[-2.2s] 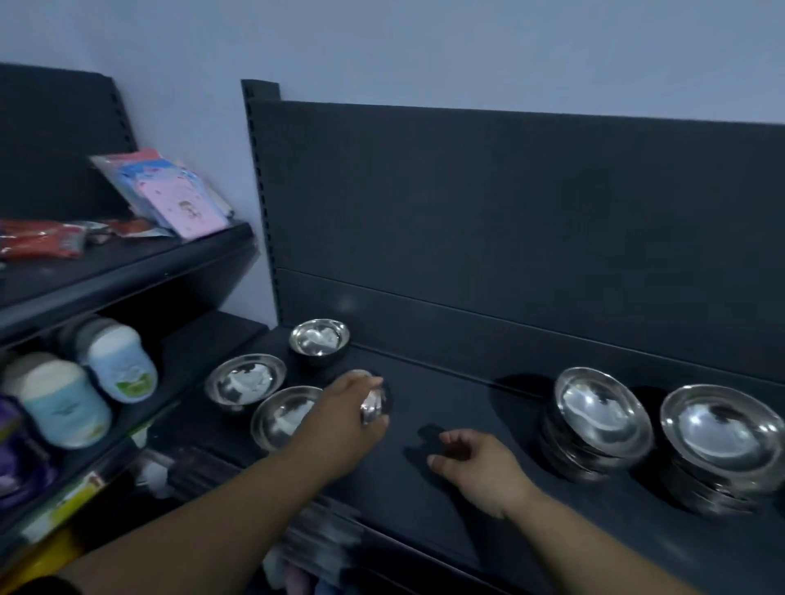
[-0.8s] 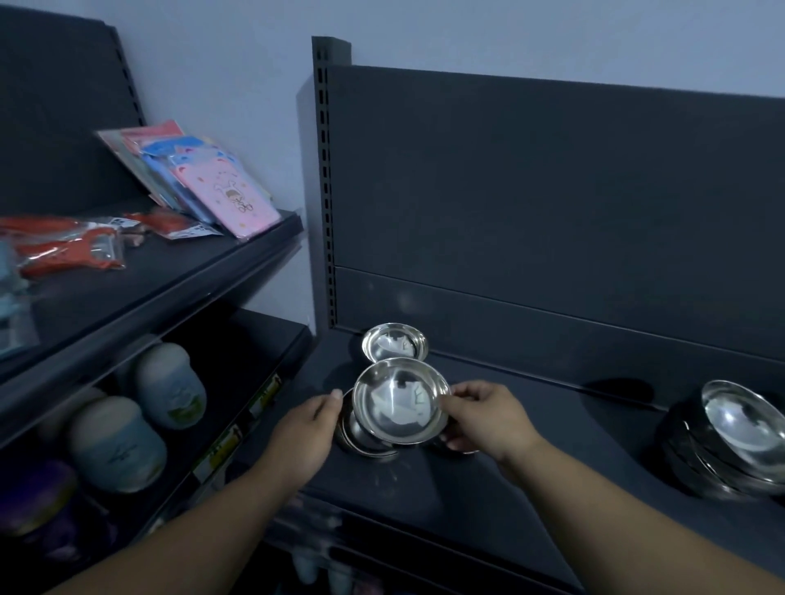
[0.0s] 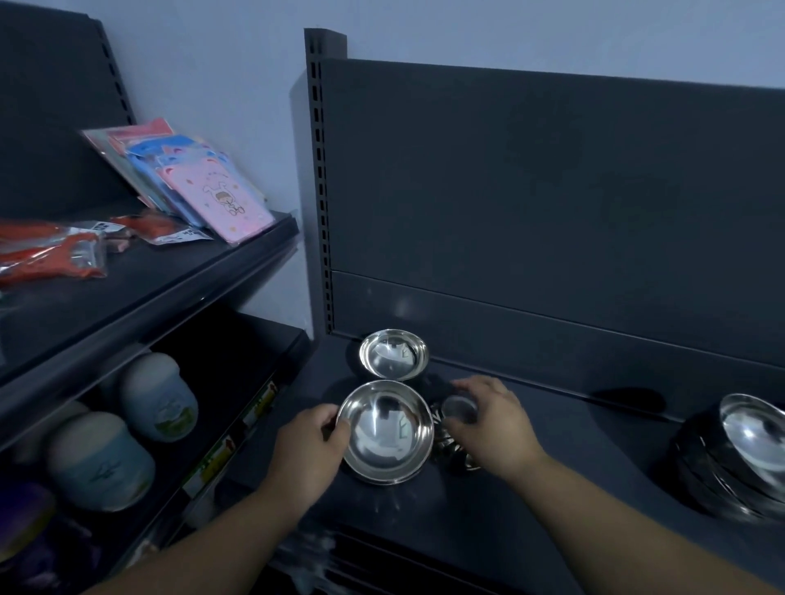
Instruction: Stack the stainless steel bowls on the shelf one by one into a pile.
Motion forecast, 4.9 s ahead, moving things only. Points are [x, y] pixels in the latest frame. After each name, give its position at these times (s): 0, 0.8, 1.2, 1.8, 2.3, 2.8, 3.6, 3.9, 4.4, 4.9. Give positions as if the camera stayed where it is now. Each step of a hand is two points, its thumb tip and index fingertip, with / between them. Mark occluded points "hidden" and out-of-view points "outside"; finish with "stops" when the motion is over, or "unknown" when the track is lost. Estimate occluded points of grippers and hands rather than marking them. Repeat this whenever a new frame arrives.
stainless steel bowl: [385, 431] [419, 433] [420, 433] [417, 444] [417, 444] [417, 444] [417, 444] [417, 444] hidden hidden
stainless steel bowl: [455, 429] [501, 382] [476, 369] [495, 375] [499, 371] [476, 353] [428, 421] [426, 429] [433, 439] hidden
stainless steel bowl: [392, 355] [392, 355] [392, 355] [393, 354] [381, 322] [372, 322] [378, 355] [388, 374] [418, 414] [422, 416]
left hand: [349, 413]/[352, 421] [384, 411]/[383, 421] [384, 402]/[387, 409] [370, 359]/[370, 368] [351, 338]/[362, 335] [337, 344]/[351, 339] [338, 375]/[351, 368] [346, 387]/[356, 381] [368, 401]/[380, 404] [389, 407]/[388, 399]
right hand: [443, 418]/[449, 381] [517, 370]/[503, 370] [507, 350]/[468, 361] [527, 351]/[491, 361] [535, 347]/[499, 359] [517, 339]/[487, 362] [464, 389]/[460, 402] [460, 398]/[460, 411] [476, 407]/[466, 411] [460, 430]/[458, 412]

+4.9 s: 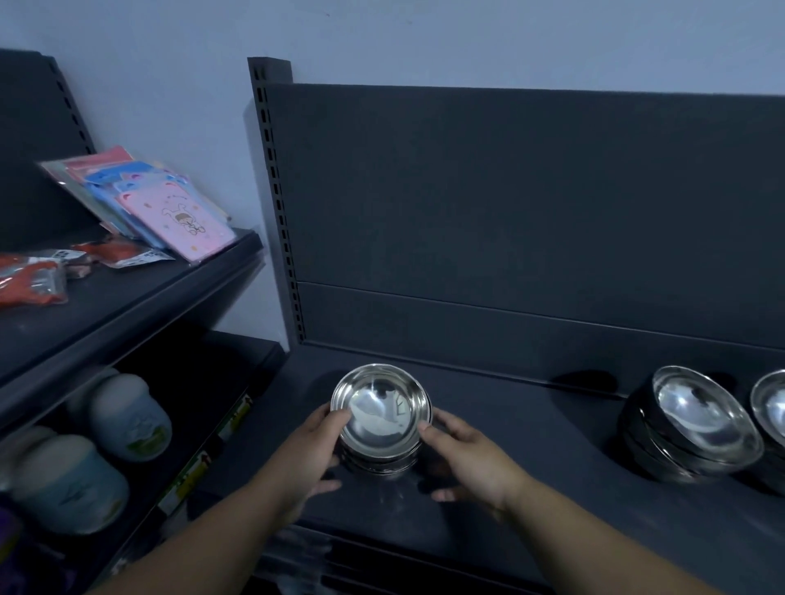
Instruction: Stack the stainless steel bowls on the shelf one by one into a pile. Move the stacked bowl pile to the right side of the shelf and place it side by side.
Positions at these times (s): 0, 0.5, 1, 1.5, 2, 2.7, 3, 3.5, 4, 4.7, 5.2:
stainless steel bowl: [380, 411] [399, 418] [451, 437] [455, 441] [479, 445] hidden hidden hidden hidden hidden hidden
left hand: [348, 405]/[350, 399] [365, 410]/[380, 406] [415, 425]/[431, 423] [452, 508]/[425, 424] [462, 494]/[444, 417] unknown
right hand: [417, 421]/[418, 406] [442, 428]/[438, 415] [500, 450]/[497, 436] [468, 519]/[490, 444] [488, 506]/[529, 447] unknown

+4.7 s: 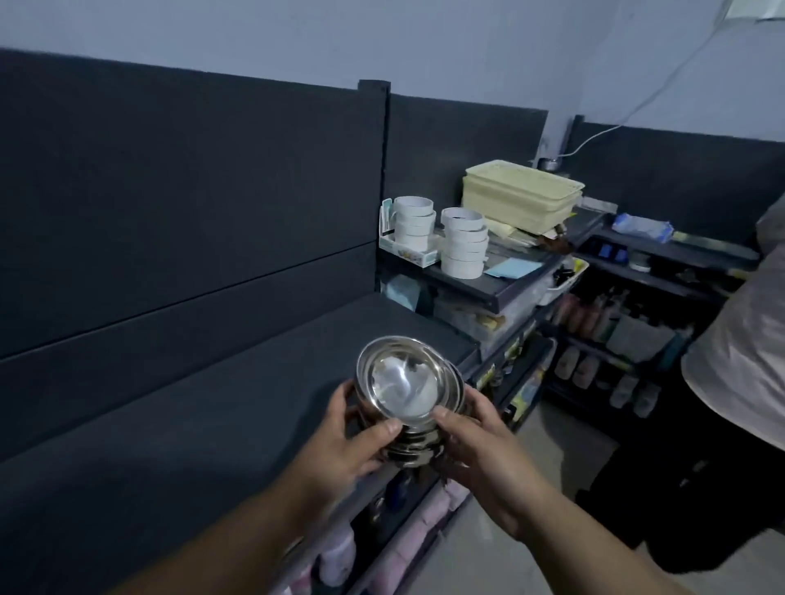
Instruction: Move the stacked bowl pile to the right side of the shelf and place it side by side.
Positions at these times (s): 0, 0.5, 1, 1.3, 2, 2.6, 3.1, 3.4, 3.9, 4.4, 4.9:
stainless steel bowl: [406, 385] [380, 315] [373, 300] [360, 305] [328, 299] stops
left hand: [400, 427]/[374, 375] [380, 334]/[353, 311] [389, 312]/[352, 300] [377, 320]/[350, 306] [352, 312]/[320, 303] [348, 344]/[304, 340] outside unknown
right hand: [432, 412]/[442, 383] [400, 325]/[405, 309] [399, 301]/[392, 290] [387, 307]/[381, 293] [353, 307]/[347, 290] [361, 346]/[360, 338] [232, 533]/[214, 491] outside unknown

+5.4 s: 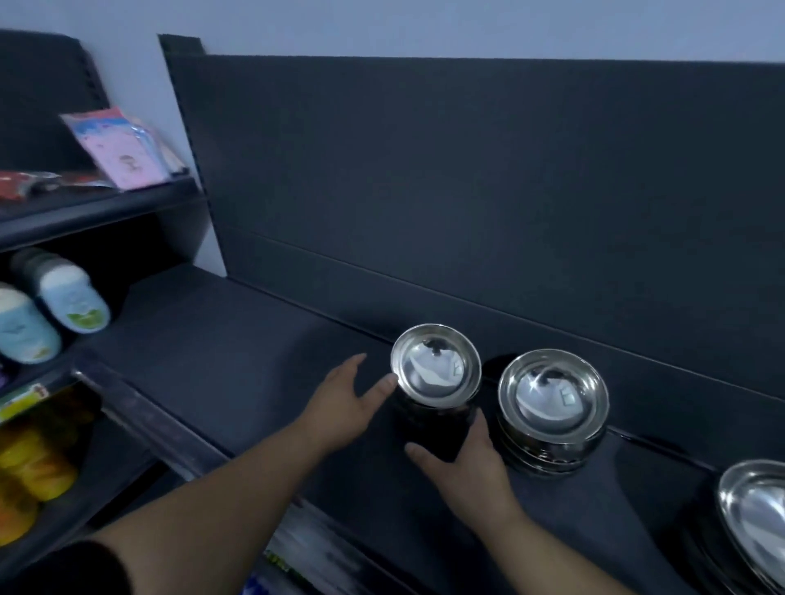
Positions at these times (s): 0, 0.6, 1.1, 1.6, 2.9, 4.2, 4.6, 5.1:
stack of steel bowls: [435, 383] [423, 372] [444, 405] outside hidden outside outside outside
left hand: [393, 377]/[363, 350] [401, 350]/[410, 347] [413, 382]/[430, 366] outside unknown
right hand: [406, 450]/[457, 403] [396, 401]/[443, 373] [404, 434]/[472, 410] outside unknown

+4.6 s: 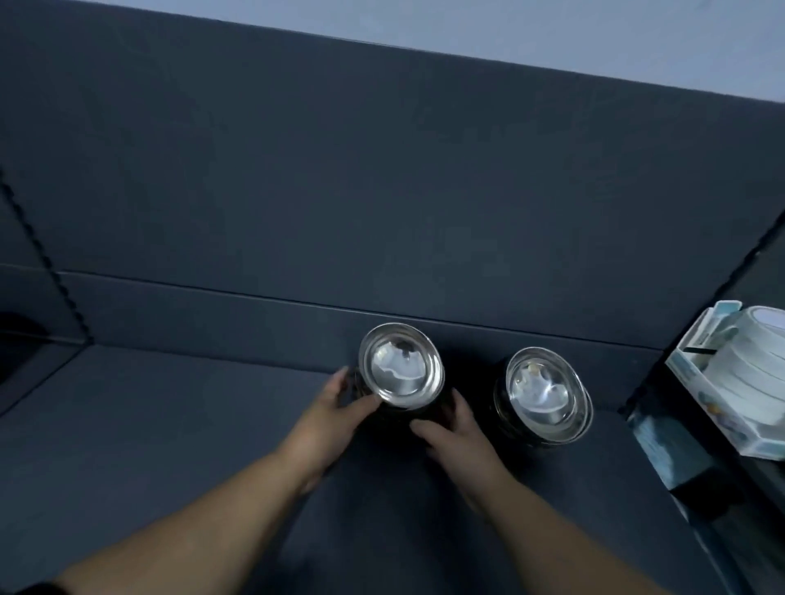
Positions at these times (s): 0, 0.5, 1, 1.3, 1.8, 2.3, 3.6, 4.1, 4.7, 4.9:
left hand: [392, 394]/[359, 364] [206, 555]/[166, 494] unknown
right hand: [403, 424]/[440, 380] [318, 557]/[327, 497] outside outside outside outside outside outside unknown

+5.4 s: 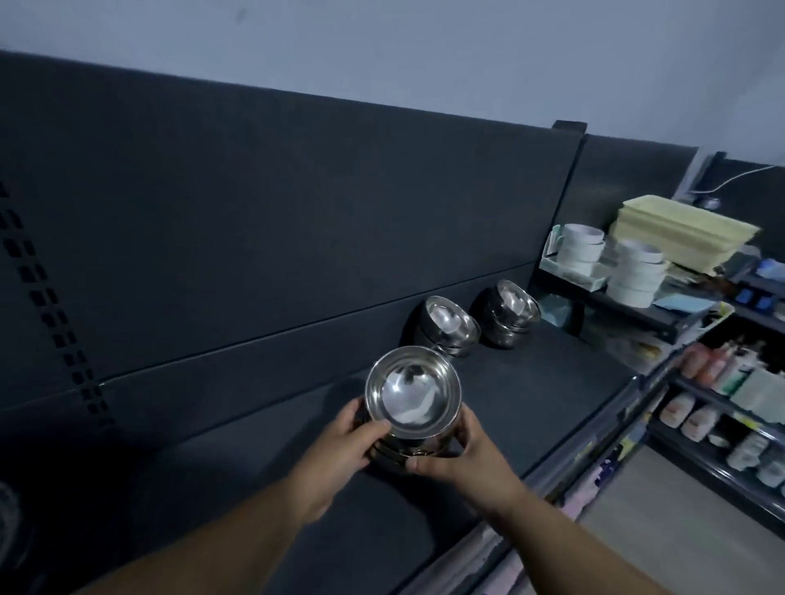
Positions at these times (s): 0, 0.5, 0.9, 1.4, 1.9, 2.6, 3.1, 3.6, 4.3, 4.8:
stack of steel bowls: [412, 404] [383, 353] [375, 350] stops
left hand: [392, 421]/[384, 400] [382, 369]/[366, 350] [377, 370]/[359, 354] [282, 489]/[227, 469] unknown
right hand: [410, 471]/[433, 403] [397, 403]/[395, 348] [390, 396]/[395, 344] [370, 446]/[386, 433] outside outside outside outside outside outside

